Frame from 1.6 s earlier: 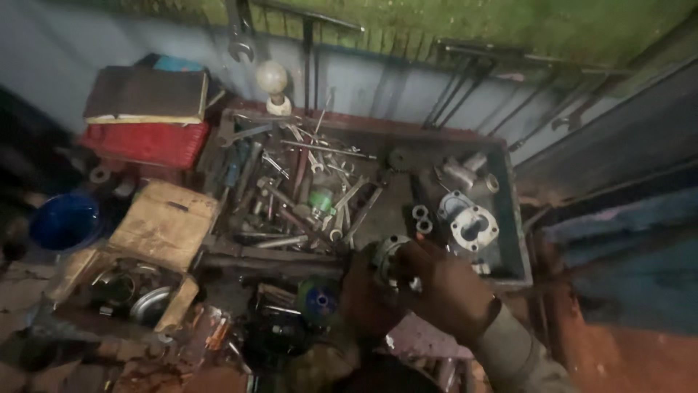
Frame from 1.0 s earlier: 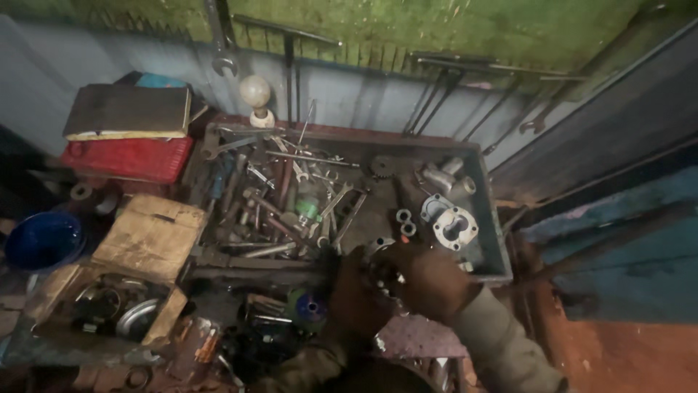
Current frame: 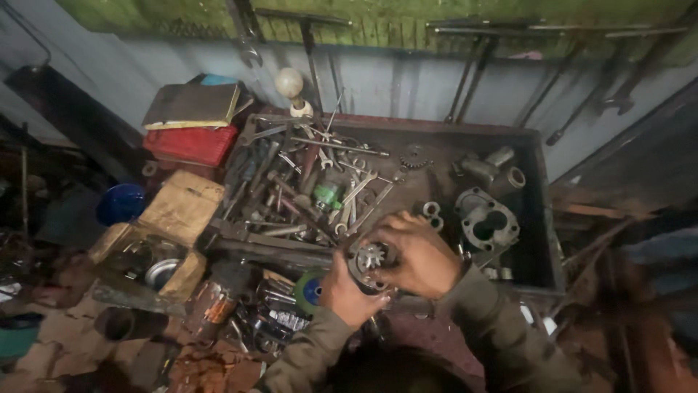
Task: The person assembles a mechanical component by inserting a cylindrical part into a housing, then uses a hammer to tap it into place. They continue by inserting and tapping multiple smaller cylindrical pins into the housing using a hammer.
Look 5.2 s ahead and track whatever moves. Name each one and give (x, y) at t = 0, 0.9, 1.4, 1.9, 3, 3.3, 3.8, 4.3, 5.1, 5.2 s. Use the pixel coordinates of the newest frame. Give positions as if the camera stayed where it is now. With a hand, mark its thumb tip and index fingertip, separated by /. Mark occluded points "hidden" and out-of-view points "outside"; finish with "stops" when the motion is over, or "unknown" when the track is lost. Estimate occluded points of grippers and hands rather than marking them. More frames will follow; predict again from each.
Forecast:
rounded pump housing with flat end plate: (369, 269) (374, 255) (372, 243) (370, 243) (379, 254) (376, 257) (376, 254) (378, 255) (375, 265) (375, 265)
steel pump gear with shaft: (371, 257) (374, 240) (371, 221) (379, 222) (488, 236) (454, 235) (445, 238) (434, 251) hidden hidden
left hand: (391, 291)/(352, 240) (393, 277)/(350, 234) (392, 263)/(345, 224) (395, 266)/(350, 233) (396, 282)/(358, 240) (394, 286)/(353, 244) (393, 285)/(353, 242) (398, 282)/(355, 237) (391, 304)/(354, 246) (393, 303)/(351, 240)
right hand: (377, 279)/(367, 242) (379, 256)/(360, 229) (378, 232)/(373, 209) (377, 241)/(367, 211) (484, 233)/(478, 229) (441, 244)/(445, 231) (429, 246)/(437, 229) (419, 259)/(421, 248) (425, 233)/(440, 235) (435, 235)/(437, 237)

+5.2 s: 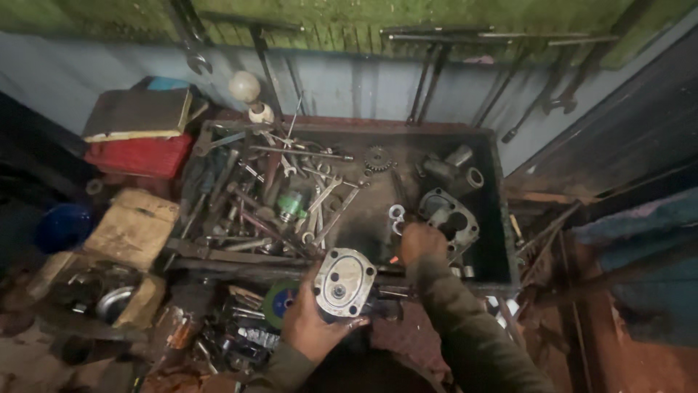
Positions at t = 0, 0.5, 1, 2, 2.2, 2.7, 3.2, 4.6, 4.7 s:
rounded pump housing with flat end plate: (344, 284) (346, 279) (344, 275) (351, 230) (357, 240) (353, 227) (357, 216) stops
figure-eight metal bushing: (398, 219) (389, 216) (419, 226) (403, 235) (413, 236) (439, 229) (426, 227) (540, 246) (492, 248)
silver twin-bore pump housing: (455, 225) (455, 225) (455, 225) (455, 225) (455, 225) (455, 225) (455, 225) (432, 233) (414, 245)
left hand: (365, 321)/(318, 260) (357, 314)/(324, 264) (358, 306)/(317, 248) (364, 261)/(318, 220) (376, 233)/(339, 199) (372, 213)/(344, 204) (392, 232)/(385, 215) (402, 217)/(424, 216) (378, 230)/(408, 222)
right hand: (407, 239)/(410, 240) (386, 234)/(407, 222) (416, 244)/(437, 238) (401, 257)/(407, 245) (405, 257)/(412, 245) (428, 260)/(440, 244) (420, 258)/(423, 247) (523, 279)/(508, 266) (481, 277)/(477, 263)

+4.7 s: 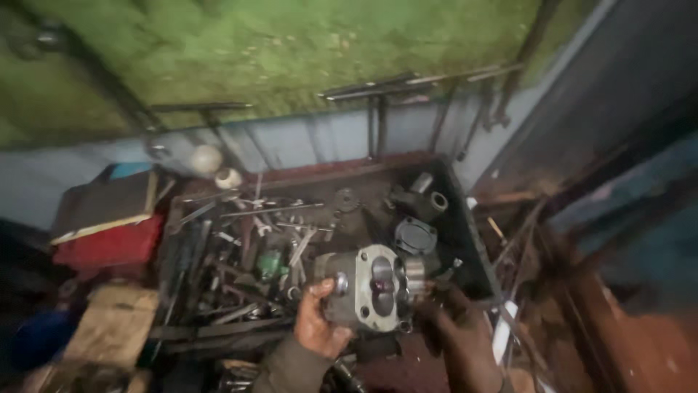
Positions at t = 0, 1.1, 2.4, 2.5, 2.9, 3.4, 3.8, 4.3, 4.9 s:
steel pump gear with shaft: hidden hidden (327, 356) (326, 360) (328, 361) (325, 365) (324, 368) (321, 326) (316, 332)
figure-eight metal bushing: (413, 278) (315, 329) (297, 340) (295, 340) (297, 345) (294, 347) (303, 347) (292, 347) (292, 342)
silver twin-bore pump housing: (363, 288) (281, 342) (271, 354) (267, 355) (266, 360) (271, 358) (281, 354) (288, 351) (284, 348)
left hand: (326, 284)/(353, 269) (246, 363)/(269, 310) (231, 372)/(263, 324) (227, 381)/(253, 317) (228, 386)/(252, 314) (234, 380)/(260, 326) (234, 370)/(267, 333) (230, 365)/(266, 330) (227, 366)/(263, 331)
right hand: (426, 302)/(423, 289) (313, 364)/(334, 327) (300, 382)/(314, 347) (298, 380)/(314, 344) (295, 379)/(316, 339) (289, 389)/(310, 336) outside/(304, 343) (312, 347)/(317, 310) (305, 349)/(309, 315)

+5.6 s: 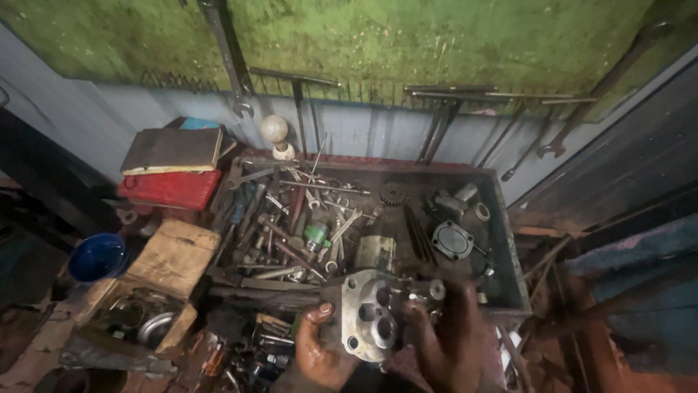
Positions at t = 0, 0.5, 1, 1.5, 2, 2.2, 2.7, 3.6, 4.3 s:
steel pump gear with shaft: (428, 295) (438, 321) (461, 289) (425, 332) (462, 306) (435, 304) (443, 321) hidden (412, 280)
figure-eight metal bushing: (384, 312) (382, 310) (382, 319) (384, 314) (381, 312) (381, 313) (304, 300) (333, 290) (347, 300)
silver twin-bore pump housing: (364, 314) (364, 313) (365, 321) (363, 318) (365, 316) (363, 317) (301, 308) (321, 305) (340, 309)
long ring spanner: (473, 293) (473, 293) (473, 293) (473, 293) (473, 293) (473, 293) (473, 293) hidden (459, 310)
left hand: (321, 313)/(353, 296) (318, 308)/(358, 291) (320, 313)/(355, 293) (318, 315)/(356, 288) (320, 312)/(357, 292) (320, 311)/(356, 291) (260, 313)/(304, 286) (295, 303)/(320, 288) (310, 306)/(332, 298)
right hand: (412, 302)/(427, 272) (429, 329)/(444, 296) (448, 294)/(457, 270) (416, 334)/(427, 303) (463, 300)/(454, 283) (425, 320)/(425, 290) (422, 327)/(421, 315) (436, 276)/(441, 269) (474, 298)/(476, 283)

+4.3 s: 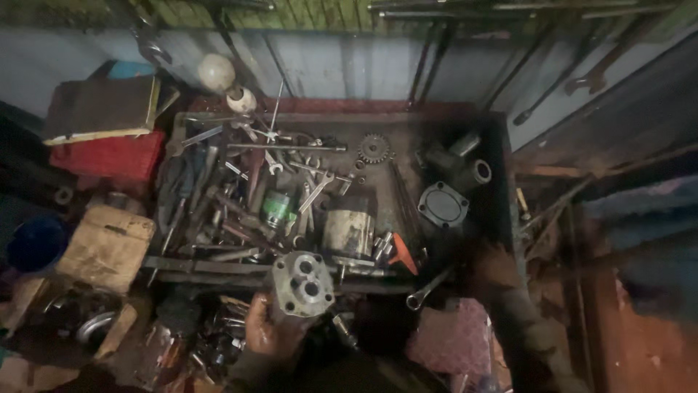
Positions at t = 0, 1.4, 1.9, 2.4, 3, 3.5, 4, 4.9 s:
figure-eight metal bushing: (309, 277) (364, 290) (373, 299) (360, 299) (366, 303) (342, 317) (332, 326) (308, 312)
silver twin-bore pump housing: (301, 288) (348, 300) (354, 306) (342, 316) (342, 313) (331, 329) (317, 341) (293, 325)
long ring spanner: (438, 281) (445, 295) (446, 288) (401, 333) (411, 305) (477, 243) (471, 241) (471, 241)
long metal-handled hammer: hidden hidden hidden hidden hidden (423, 298) (413, 291) (391, 278)
left hand: (265, 289)/(292, 276) (310, 314)/(328, 299) (313, 318)/(331, 304) (348, 337)/(331, 325) (306, 324)/(321, 308) (293, 348)/(315, 321) (287, 354)/(303, 330) (254, 348)/(267, 337)
right hand: (460, 260)/(464, 243) (423, 317)/(419, 304) (441, 307)/(431, 304) (431, 343)/(426, 320) (435, 319)/(429, 304) (483, 255)/(490, 245) (392, 292)/(395, 270) (386, 287)/(385, 282)

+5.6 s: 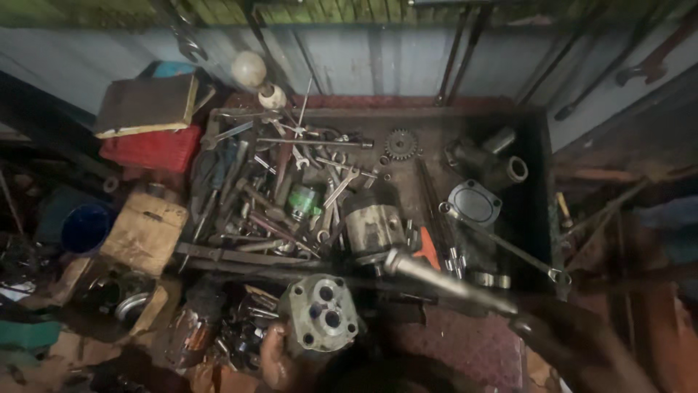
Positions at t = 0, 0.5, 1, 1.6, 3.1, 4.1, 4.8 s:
figure-eight metal bushing: (329, 306) (365, 295) (358, 312) (353, 324) hidden hidden hidden
silver twin-bore pump housing: (320, 316) (356, 300) (344, 315) (346, 327) (428, 308) (376, 310) (368, 313)
long metal-handled hammer: (469, 291) (513, 302) (474, 361) (498, 382) hidden (441, 361) (441, 361)
left hand: (271, 327)/(293, 303) (306, 305)/(346, 286) (305, 322)/(334, 297) (304, 335)/(325, 317) (374, 345)/(387, 305) (357, 309)/(357, 296) (343, 316)/(349, 303)
right hand: (521, 326)/(515, 304) (596, 319)/(600, 296) (438, 382)/(434, 335) (445, 376)/(438, 345) (420, 333)/(452, 283) (422, 264)/(425, 259) (421, 243)/(415, 216)

